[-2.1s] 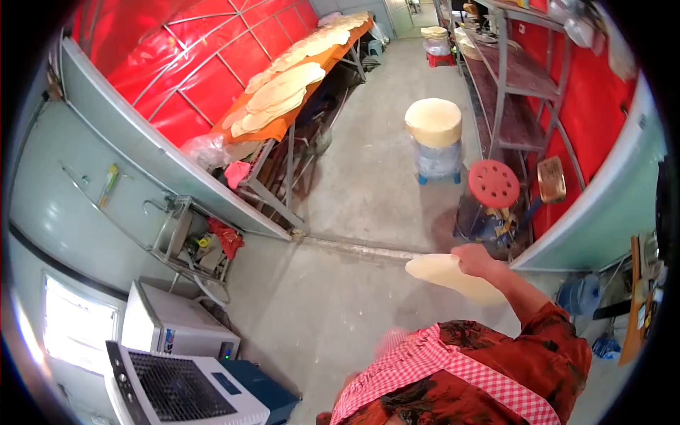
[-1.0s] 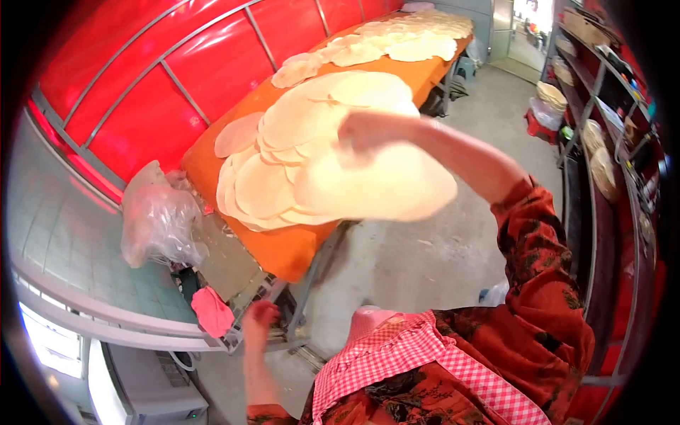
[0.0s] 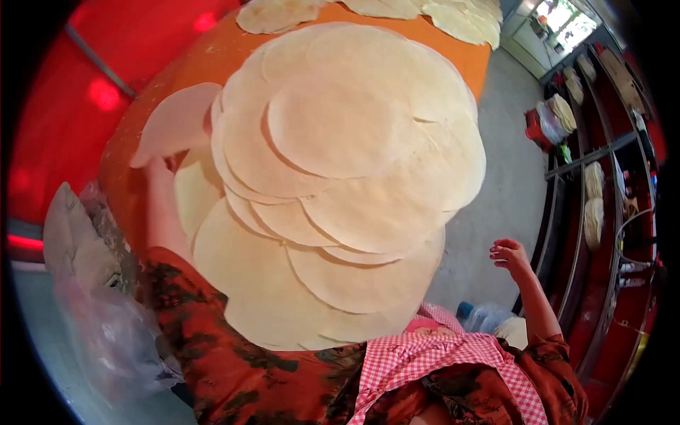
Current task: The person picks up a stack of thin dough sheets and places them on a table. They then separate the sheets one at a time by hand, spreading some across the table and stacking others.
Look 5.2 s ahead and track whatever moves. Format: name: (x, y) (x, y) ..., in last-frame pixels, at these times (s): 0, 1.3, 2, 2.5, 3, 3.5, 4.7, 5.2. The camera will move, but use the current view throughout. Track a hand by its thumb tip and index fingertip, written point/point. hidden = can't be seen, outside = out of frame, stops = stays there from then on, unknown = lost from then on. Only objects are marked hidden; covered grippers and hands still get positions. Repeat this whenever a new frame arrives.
single round dough sheet: (176, 122) (308, 153) (316, 170) (316, 170) (316, 170) (316, 170) hidden hidden
bunch of thin dough sheets: (363, 271) (374, 229) (373, 234) (389, 244) (537, 216) hidden hidden hidden
bunch of thin dough sheets: hidden hidden hidden hidden hidden hidden (457, 135) (412, 103)
left hand: (162, 150)/(159, 147) (266, 157)/(262, 140) (275, 138)/(266, 120) (266, 146)/(258, 129) (265, 140)/(260, 128) unknown
right hand: (497, 246)/(495, 244) (398, 227)/(395, 225) (409, 234)/(406, 229) (440, 252)/(437, 249) (560, 168)/(560, 182) unknown

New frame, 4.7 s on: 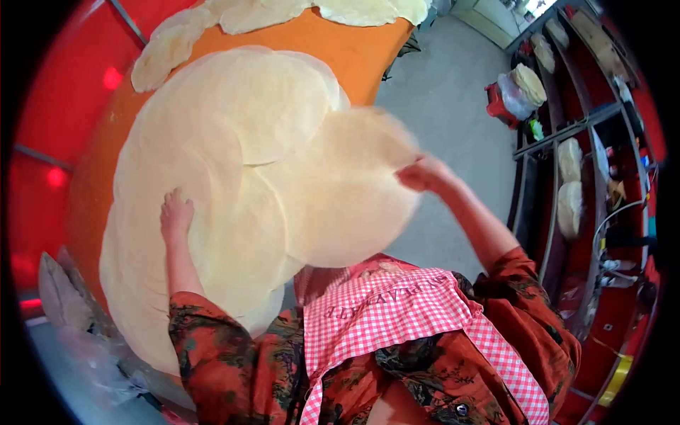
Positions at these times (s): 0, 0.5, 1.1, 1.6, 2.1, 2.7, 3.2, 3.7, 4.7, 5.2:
bunch of thin dough sheets: (340, 189) (261, 169) (177, 150) (177, 150) (177, 150) (177, 150) (177, 150) hidden hidden hidden
stack of round dough sheets: hidden hidden hidden (298, 177) (276, 190) (303, 198) (405, 79) (171, 76) (163, 239) (157, 246)

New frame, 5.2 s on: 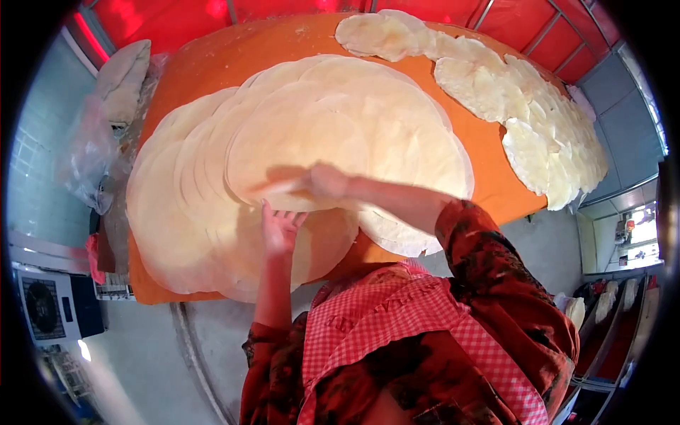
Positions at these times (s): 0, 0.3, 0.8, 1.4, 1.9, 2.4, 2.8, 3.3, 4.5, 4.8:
stack of round dough sheets: (297, 154) (270, 56) (345, 132) (347, 146) (299, 107) (283, 156) (281, 156) (271, 140) (322, 134) (318, 141)
left hand: (265, 201)/(282, 192) (276, 205)/(277, 197) (310, 202)/(301, 195) (315, 194)/(310, 188) (266, 219)/(261, 217) (273, 215)/(271, 212) (269, 210)/(270, 206) (273, 211)/(270, 204) (283, 195)/(279, 190) (291, 193)/(290, 188)
right hand: (305, 167)/(297, 164) (314, 46)/(304, 46) (360, 190)/(354, 181) (336, 204)/(332, 187) (304, 148)/(301, 146) (287, 210)/(284, 203) (284, 207)/(284, 201) (280, 174)/(271, 169) (329, 184)/(326, 181) (322, 192)/(318, 185)

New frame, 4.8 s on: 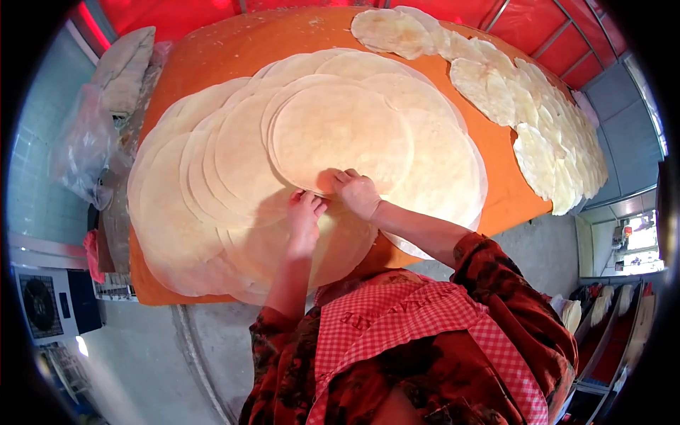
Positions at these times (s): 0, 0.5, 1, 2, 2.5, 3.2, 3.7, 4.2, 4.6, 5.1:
stack of round dough sheets: (340, 138) (334, 102) (329, 116) (335, 107) (339, 129) (447, 160) (458, 171) (452, 173) (471, 203) (543, 140)
left hand: (311, 191)/(309, 186) (287, 174)/(284, 171) (286, 171)/(281, 167) (296, 174)/(294, 174) (297, 165)/(303, 164) (399, 228)/(396, 223) (417, 215)/(410, 213) (415, 209)/(418, 204) (418, 263)/(407, 259) (426, 251)/(422, 248)
right hand: (343, 191)/(339, 184) (355, 93)/(356, 95) (335, 168)/(333, 164) (351, 154)/(347, 149) (345, 183)/(339, 160) (456, 204)/(448, 196) (453, 213)/(449, 207) (446, 215)/(444, 202) (487, 231)/(481, 227) (567, 135)/(563, 124)

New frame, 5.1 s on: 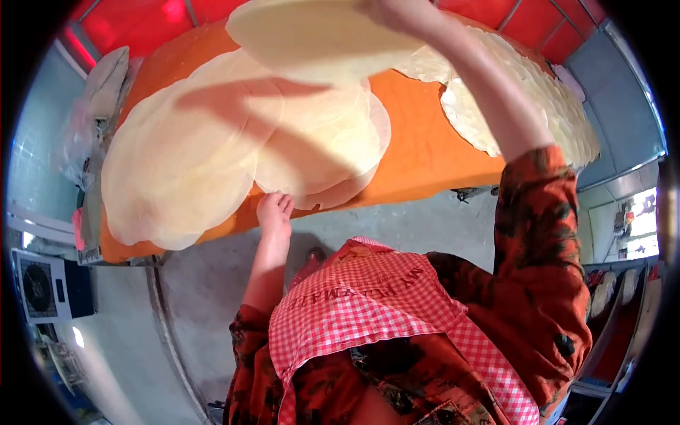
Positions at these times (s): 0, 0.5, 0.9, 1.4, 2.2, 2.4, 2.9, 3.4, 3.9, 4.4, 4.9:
stack of round dough sheets: (324, 37) (301, 131) (297, 129) (333, 159) (365, 167) (389, 109) (329, 100) (326, 113) (326, 109) (364, 131) (486, 150)
left hand: (278, 193)/(277, 191) (274, 190)/(278, 187) (269, 180)/(275, 175) (283, 205)/(284, 204) (296, 159)/(301, 152) (288, 154)/(288, 147) (290, 156)/(284, 154) (291, 146)/(295, 145) (291, 144)/(296, 145) (301, 155)/(294, 144) (362, 186)/(354, 154)
right hand: (359, 18)/(358, 11) (318, 175)/(315, 169) (308, 175)/(300, 159) (372, 154)/(367, 154) (424, 132)/(426, 134) (427, 37)/(425, 36) (344, 144)/(337, 137) (330, 155)/(328, 146) (348, 126)/(348, 121) (419, 142)/(415, 139) (536, 148)/(534, 136)

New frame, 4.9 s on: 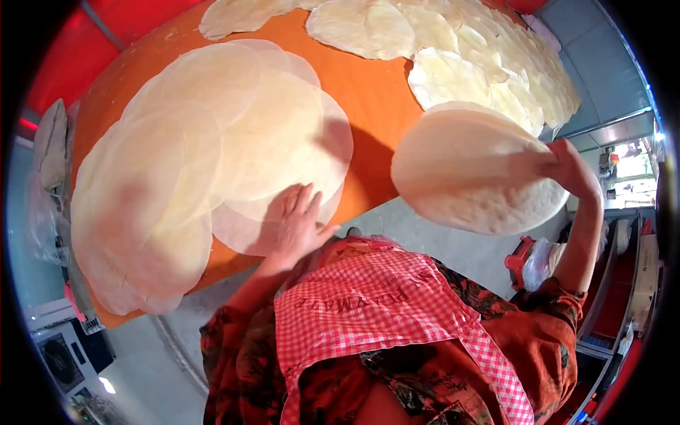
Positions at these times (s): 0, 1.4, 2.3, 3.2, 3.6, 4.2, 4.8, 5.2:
stack of round dough sheets: (478, 170) (531, 183) (461, 3) (346, 103) (354, 97) (341, 93) (314, 107) (317, 111)
bunch of thin dough sheets: (278, 181) (345, 43) (323, 121) hidden hidden hidden hidden hidden
left hand: (331, 226)/(314, 189) outside (319, 189)/(303, 181) (323, 172)/(320, 167) (323, 170)/(317, 166) (314, 175)/(301, 167) (286, 194)/(278, 189) (292, 175)/(292, 171)
right hand: (541, 171)/(539, 152) (567, 193)/(567, 186) (503, 36)/(495, 19) (367, 157)/(361, 147) (368, 160)/(358, 137) (364, 124)/(355, 116) (334, 167)/(327, 160) (330, 178)/(322, 167)

